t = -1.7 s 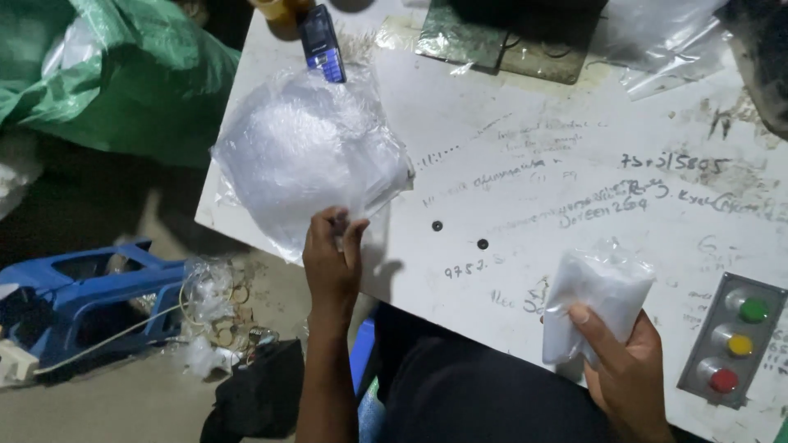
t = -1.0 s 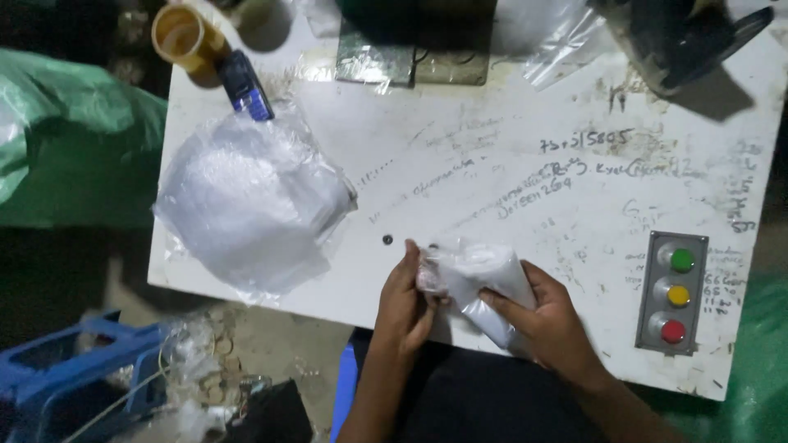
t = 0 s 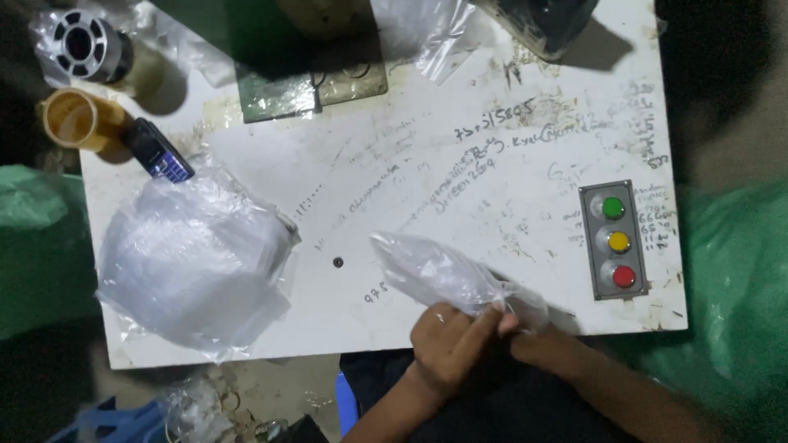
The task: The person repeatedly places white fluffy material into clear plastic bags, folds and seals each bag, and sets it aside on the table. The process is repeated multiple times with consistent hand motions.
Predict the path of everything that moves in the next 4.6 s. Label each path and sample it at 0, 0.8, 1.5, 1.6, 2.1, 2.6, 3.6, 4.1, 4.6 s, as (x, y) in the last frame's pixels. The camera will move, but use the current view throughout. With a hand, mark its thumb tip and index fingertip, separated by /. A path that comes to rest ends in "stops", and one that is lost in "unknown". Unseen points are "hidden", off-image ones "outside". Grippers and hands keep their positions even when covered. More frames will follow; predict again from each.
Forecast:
folded bundle of clear plastic bags: (511, 302) (491, 253) (462, 257) (456, 263) (484, 312) (476, 318) (412, 274) (420, 270) (457, 259)
small clear plastic bag: (443, 273) (506, 238) (464, 238) (455, 251) (484, 307) (476, 314) (415, 271) (423, 267) (461, 255)
left hand: (506, 313)/(484, 301) (476, 278)/(470, 243) (453, 248)/(445, 221) (449, 241)/(440, 213) (464, 287)/(456, 269) (455, 286)/(456, 276) (421, 295)/(410, 306) (442, 288)/(437, 298) (470, 276)/(463, 282)
right hand: (503, 324)/(493, 319) (540, 240)/(539, 225) (467, 241)/(471, 225) (460, 268)/(460, 226) (485, 304)/(482, 249) (488, 294)/(483, 270) outside (582, 58)/(585, 81) (480, 259)/(492, 280)

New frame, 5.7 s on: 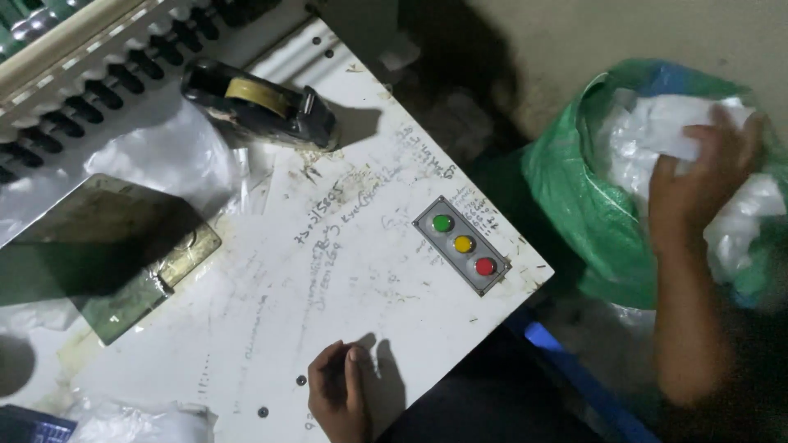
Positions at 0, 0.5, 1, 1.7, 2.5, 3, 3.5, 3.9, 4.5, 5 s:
bundle of clear plastic bags: (172, 154) (172, 154) (195, 153) (361, 231) (395, 424) (382, 411) (322, 409) (312, 437) (359, 327) (362, 344)
bundle of clear plastic bags: outside outside (26, 225) (279, 372) (266, 346) stops
left hand: (352, 355)/(340, 345) (272, 349)/(277, 338) outside/(7, 286) (211, 356)/(222, 326) (394, 431)/outside (373, 408)/(333, 406) (333, 401)/(339, 398) (318, 438)/(322, 410) outside outside
right hand: (704, 148)/(695, 139) (517, 133)/(513, 133) (188, 141)/(211, 134) (393, 222)/(405, 189) (419, 383)/(401, 371) (416, 377)/(411, 372) (383, 387)/(365, 342) (376, 399)/(364, 366) (380, 324)/(383, 309) (380, 336)/(384, 315)

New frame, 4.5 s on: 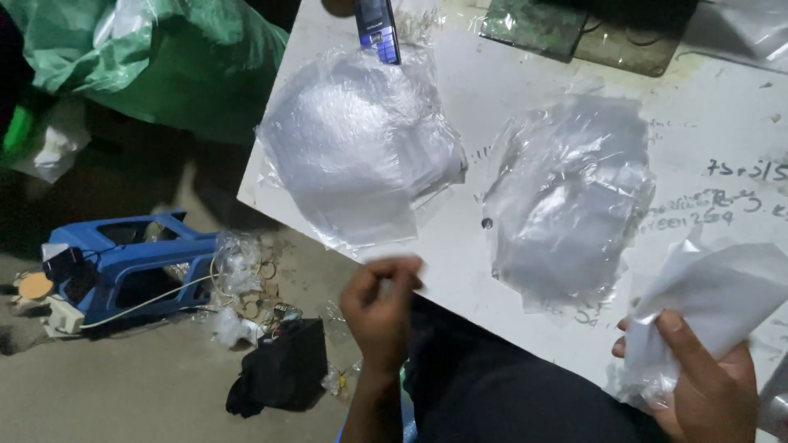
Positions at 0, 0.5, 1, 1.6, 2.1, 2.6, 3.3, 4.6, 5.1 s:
bundle of clear plastic bags: (702, 308) (691, 324) (655, 332) (658, 323) (648, 329) (722, 364) (729, 332) (646, 341) (661, 346)
small clear plastic bag: hidden (388, 201) (403, 240) (525, 268) (638, 274) (644, 306) (710, 310) (625, 346) (640, 352)
left hand: (427, 276)/(420, 284) (401, 222)/(392, 233) (399, 222)/(393, 224) (525, 238)/(547, 247) (692, 307)/(663, 306) (704, 360)/(686, 336) (684, 296)/(724, 271) (626, 305)/(626, 303) (617, 308)/(622, 306)
right hand: (666, 313)/(660, 299) (655, 319)/(669, 308) (621, 330)/(633, 316) (636, 328)/(641, 313) (624, 348)/(626, 304) (689, 371)/(673, 362) (717, 321)/(740, 299) (649, 338)/(659, 311) (655, 327)/(661, 310)

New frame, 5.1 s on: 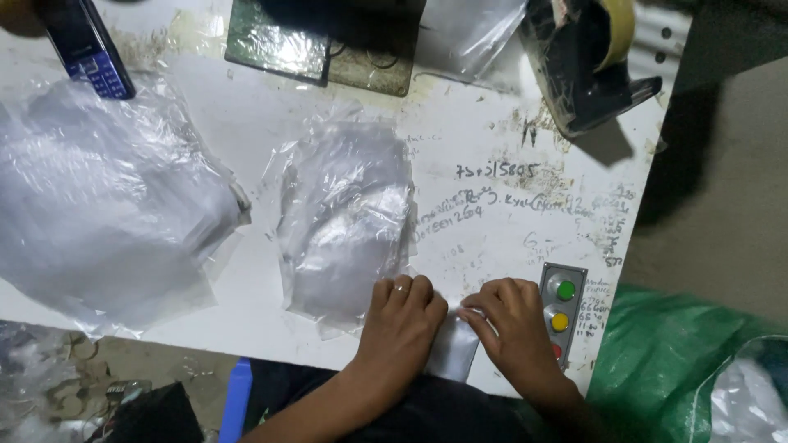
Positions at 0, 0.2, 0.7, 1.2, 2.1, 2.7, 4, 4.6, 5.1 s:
bundle of clear plastic bags: (453, 347) (475, 347) (470, 285) (477, 269) hidden hidden hidden hidden hidden
bundle of clear plastic bags: (345, 219) (345, 219) (345, 219) (345, 219) (345, 219) (419, 322) (391, 315) (438, 304) (434, 297)
small clear plastic bag: (453, 345) (475, 345) (473, 285) (479, 270) hidden hidden hidden hidden hidden
small clear plastic bag: hidden hidden hidden hidden hidden hidden hidden (170, 267) (221, 282)
left hand: (430, 312)/(433, 309) (458, 338)/(457, 330) (484, 320)/(474, 324) (496, 314)/(505, 314) (313, 259)/(298, 241) (368, 330)/(358, 321) (368, 323)/(377, 308) (170, 292)/(173, 293) (218, 266)/(215, 293)
right hand: (462, 317)/(464, 300) (507, 301)/(520, 289) (656, 78)/(666, 111) (533, 299)/(535, 327) unknown

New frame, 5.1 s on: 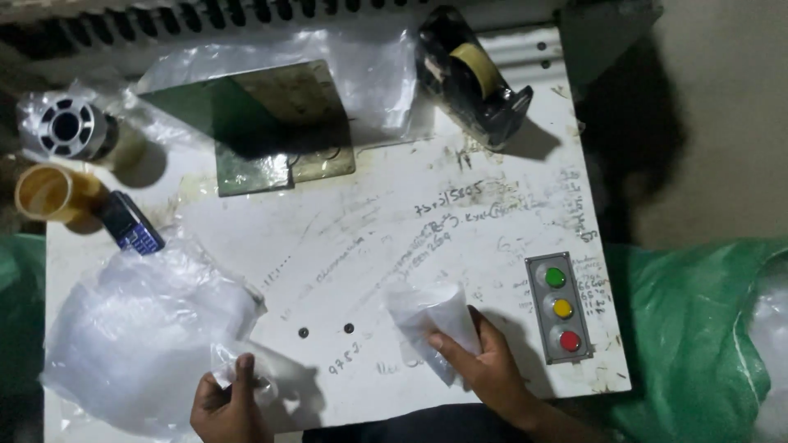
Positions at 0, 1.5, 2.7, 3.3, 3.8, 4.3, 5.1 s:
bundle of clear plastic bags: (433, 322) (412, 356) (395, 331) (410, 381) (405, 380) (402, 376) (339, 334)
small clear plastic bag: (252, 367) (350, 320) (399, 309) (416, 373) (412, 375) (410, 372) (351, 328)
left hand: (246, 353)/(249, 377) (389, 330)/(387, 328) (395, 308)/(387, 292) (392, 347)/(393, 339) (380, 351)/(382, 346) (385, 341)/(378, 343) (364, 357)/(361, 367)
right hand: (434, 339)/(435, 320) (407, 337)/(411, 304) (421, 296)/(407, 273) (424, 352)/(412, 290) (416, 360)/(407, 318) (410, 340)/(409, 331) (525, 95)/(536, 113)

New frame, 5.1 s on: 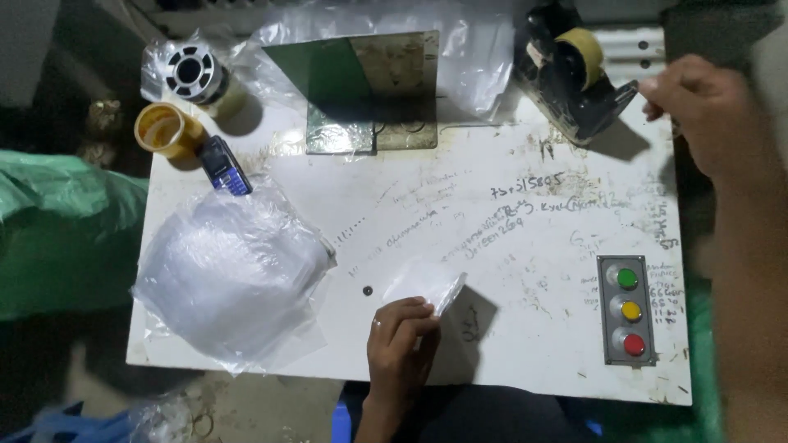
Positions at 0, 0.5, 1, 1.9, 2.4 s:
bundle of clear plastic bags: (425, 289) (453, 282) (487, 315) hidden hidden
small clear plastic bag: (427, 289) (455, 282) (487, 315) hidden hidden
left hand: (436, 319)/(433, 327) (478, 313)/(477, 317) (469, 303)/(461, 292) (291, 206)/(278, 195) (256, 179)/(224, 182)
right hand: (634, 89)/(641, 110) (522, 280)/(516, 300) (487, 304)/(501, 313) (622, 282)/(643, 271) (638, 277)/(643, 255)

